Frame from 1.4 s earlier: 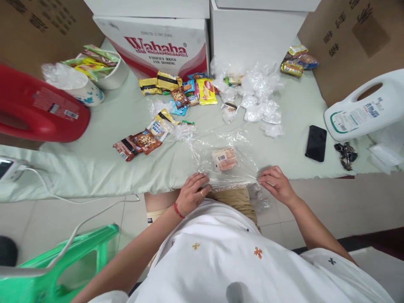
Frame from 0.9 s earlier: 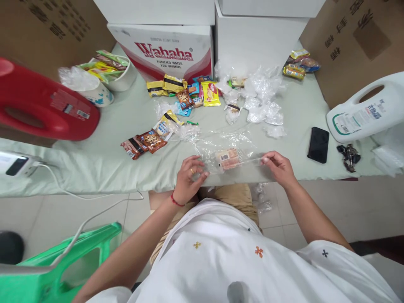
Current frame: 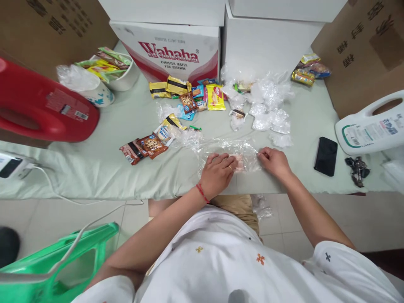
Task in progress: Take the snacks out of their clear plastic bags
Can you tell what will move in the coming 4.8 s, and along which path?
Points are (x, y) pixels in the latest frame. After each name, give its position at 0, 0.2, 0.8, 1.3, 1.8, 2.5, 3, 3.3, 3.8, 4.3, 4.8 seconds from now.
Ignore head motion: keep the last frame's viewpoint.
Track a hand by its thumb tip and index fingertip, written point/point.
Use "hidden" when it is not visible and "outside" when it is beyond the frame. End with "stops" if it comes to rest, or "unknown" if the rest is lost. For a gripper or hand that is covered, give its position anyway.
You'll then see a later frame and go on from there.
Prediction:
pink snack packet with barcode: (235, 162) (236, 162) (234, 163) (225, 165) (224, 167) (230, 165) (231, 162) (230, 161) (223, 159) (225, 163) (244, 165)
clear plastic wrap: (232, 155) (233, 152) (226, 154) (227, 165) (220, 169) (235, 161) (236, 162) (235, 161) (222, 158) (224, 161) (244, 167)
left hand: (234, 169)/(240, 164) (233, 168)/(239, 163) (233, 170)/(238, 164) (215, 174)/(221, 175) (209, 157)/(200, 160) (230, 165)/(236, 166) (229, 172)/(237, 164) (229, 172)/(237, 163) (223, 183)/(230, 181) (229, 193)/(233, 167) (238, 161)/(243, 163)
right hand: (260, 152)/(260, 155) (241, 141)/(238, 135) (235, 149)/(234, 154) (234, 174)/(223, 171) (235, 174)/(226, 173) (236, 179)/(226, 179) (247, 155)/(248, 156) (245, 155)/(249, 158) (222, 162)/(219, 160) (223, 194)/(219, 176) (258, 174)/(254, 162)

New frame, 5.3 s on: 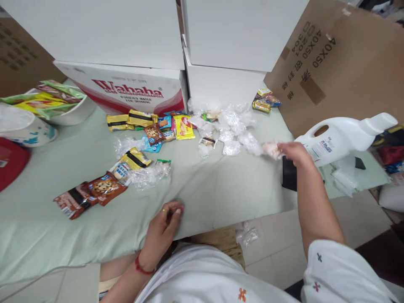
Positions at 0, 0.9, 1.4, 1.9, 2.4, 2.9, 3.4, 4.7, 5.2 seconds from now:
clear plastic wrap: hidden hidden hidden (242, 118) (219, 87) (170, 207) (173, 206) (192, 205) (196, 213)
right hand: (276, 142)/(282, 147) (244, 161)/(244, 156) unknown

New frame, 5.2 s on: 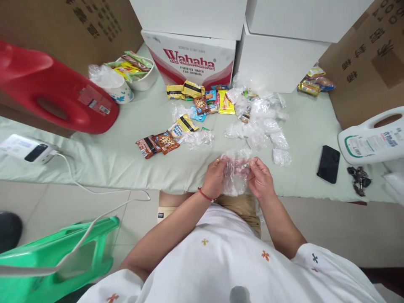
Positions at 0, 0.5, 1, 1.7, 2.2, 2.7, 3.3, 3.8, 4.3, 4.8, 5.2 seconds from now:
clear plastic wrap: (237, 171) (255, 177) (248, 165) (226, 169) (242, 161) (237, 176) (223, 170) (219, 163) (220, 165) (226, 169) (230, 169)
left hand: (232, 156)/(231, 162) (229, 157)/(235, 171) (223, 164)/(219, 173) (204, 158)/(199, 165) (214, 163)/(215, 174) (211, 187)/(202, 190) (208, 175)/(215, 152) (189, 196)/(197, 204) (206, 167)/(213, 169) (208, 168)/(212, 168) (211, 192)/(221, 167)
right hand: (250, 161)/(251, 166) (267, 155)/(264, 163) (280, 149)/(277, 157) (228, 181)/(233, 168) (255, 153)/(253, 161) (265, 158)/(267, 164) (239, 150)/(242, 155) (248, 143)/(250, 147) (238, 155)/(228, 151) (252, 183)/(247, 185) (251, 191)/(244, 185)

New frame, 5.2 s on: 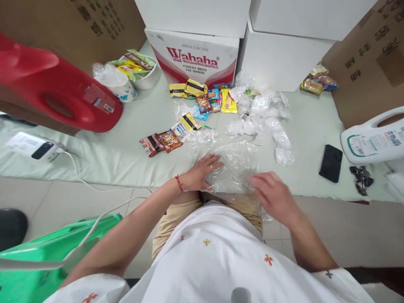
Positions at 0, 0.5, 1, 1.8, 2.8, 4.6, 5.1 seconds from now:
clear plastic wrap: (232, 168) (227, 166) (223, 168) (223, 172) (223, 173) (217, 162) (219, 161)
yellow Nabati wafer packet: (229, 101) (229, 101) (225, 101) (219, 161) (223, 168) stops
pale yellow packet with black stripe: (189, 123) (189, 123) (189, 123) (189, 123) (223, 133) (218, 169) (218, 169)
left hand: (214, 190)/(223, 166) (210, 172)/(214, 157) (201, 173)/(207, 159) (203, 174)/(208, 159) (204, 175)/(208, 161) (185, 167)/(184, 171) (188, 164)/(184, 171)
right hand: (254, 190)/(246, 184) (219, 146)/(214, 136) (226, 108)/(234, 106) (229, 172)/(219, 152) (221, 127)/(222, 129) (247, 162)/(245, 164) (248, 165)/(251, 154)

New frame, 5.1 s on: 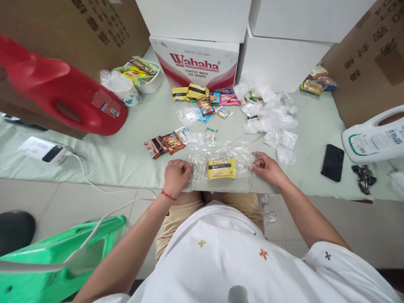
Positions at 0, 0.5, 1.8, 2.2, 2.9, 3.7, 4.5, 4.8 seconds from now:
clear plastic wrap: (221, 162) (220, 160) (214, 168) (224, 168) (229, 175) (221, 168) (218, 159) (239, 164)
yellow Nabati wafer packet: (225, 169) (230, 170) (221, 172) (224, 170) (227, 174) (220, 172) (215, 158) (236, 166)
pale yellow packet with black stripe: (220, 169) (225, 168) (219, 168) (222, 166) (225, 170) (220, 169) (216, 156) (239, 162)
left hand: (191, 165)/(188, 172) (222, 177)/(230, 168) (206, 163)/(198, 168) (224, 171)/(225, 164) (223, 176)/(228, 168) (226, 173)/(220, 167) (220, 166)/(216, 162) (240, 187)/(252, 185)
right hand: (250, 165)/(253, 154) (228, 147)/(229, 135) (228, 175)/(218, 174) (226, 177)/(223, 178) (245, 186)/(237, 186) (227, 164)/(226, 164) (239, 153)/(236, 160) (248, 162)/(244, 161)

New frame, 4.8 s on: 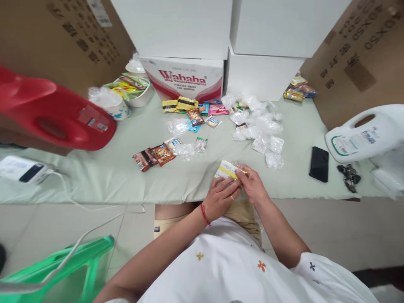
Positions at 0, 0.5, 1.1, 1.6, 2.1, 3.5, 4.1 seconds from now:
white plastic tub: (139, 93) (139, 93) (139, 93) (139, 93) hidden (187, 92) (253, 116)
bunch of green and yellow snack sachets: (127, 85) (127, 85) (127, 85) (127, 85) hidden hidden (192, 114)
left hand: (231, 194)/(243, 191) (203, 179)/(210, 174) (199, 177)/(208, 177) (144, 113)/(143, 107) unknown

